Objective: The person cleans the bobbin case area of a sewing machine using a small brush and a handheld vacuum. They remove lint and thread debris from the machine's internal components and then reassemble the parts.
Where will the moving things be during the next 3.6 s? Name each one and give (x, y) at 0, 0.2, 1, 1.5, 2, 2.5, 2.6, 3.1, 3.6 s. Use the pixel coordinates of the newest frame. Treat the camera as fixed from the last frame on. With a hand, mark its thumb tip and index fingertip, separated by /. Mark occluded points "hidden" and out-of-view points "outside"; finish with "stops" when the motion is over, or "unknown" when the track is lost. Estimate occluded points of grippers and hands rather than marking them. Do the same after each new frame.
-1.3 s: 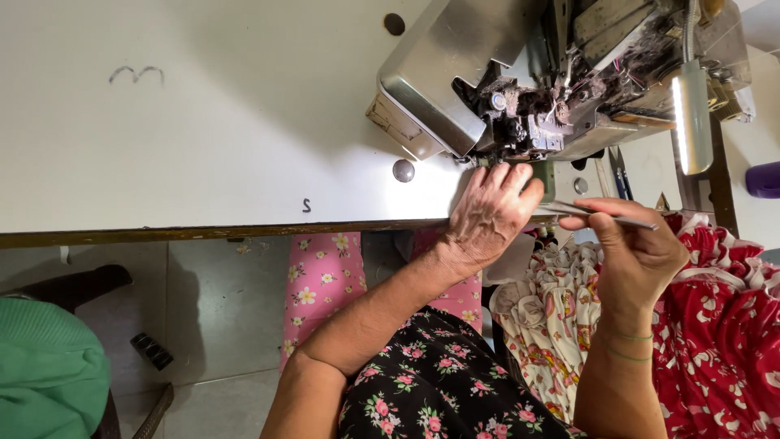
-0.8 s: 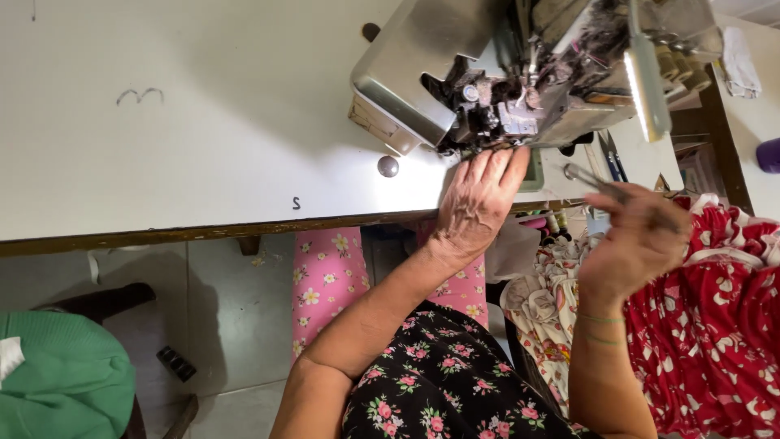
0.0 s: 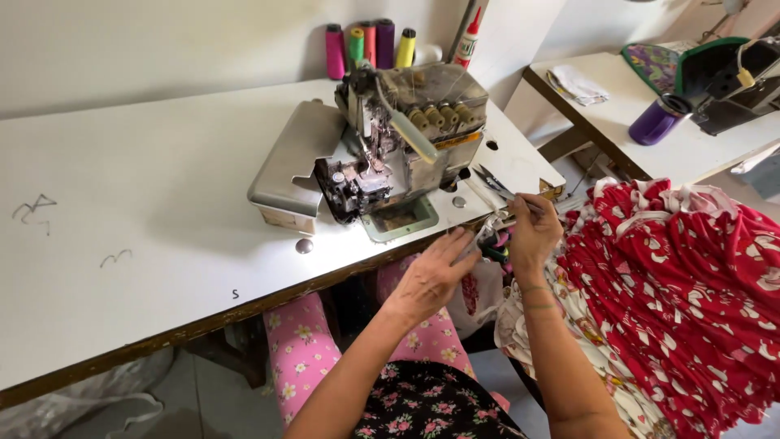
metal tweezers: (501, 194) (511, 194) (493, 181) (489, 182) (489, 182) (489, 182) (489, 182) hidden hidden
hinged silver sewing machine cover plate: (294, 165) (294, 165) (294, 165) (312, 161) stops
left hand: (467, 269)/(477, 253) (430, 235)/(413, 209) (361, 225)/(360, 215) (303, 195)/(271, 176) (298, 202)/(267, 181) (285, 213)/(260, 189) (284, 213)/(259, 190) stops
right hand: (516, 199)/(521, 194) (522, 198)/(527, 194) (505, 189)/(503, 188) (396, 191)/(389, 182) (379, 175)/(374, 181) (386, 172)/(373, 178) (373, 170)/(379, 181) (365, 165)/(374, 184) (351, 165)/(367, 177)

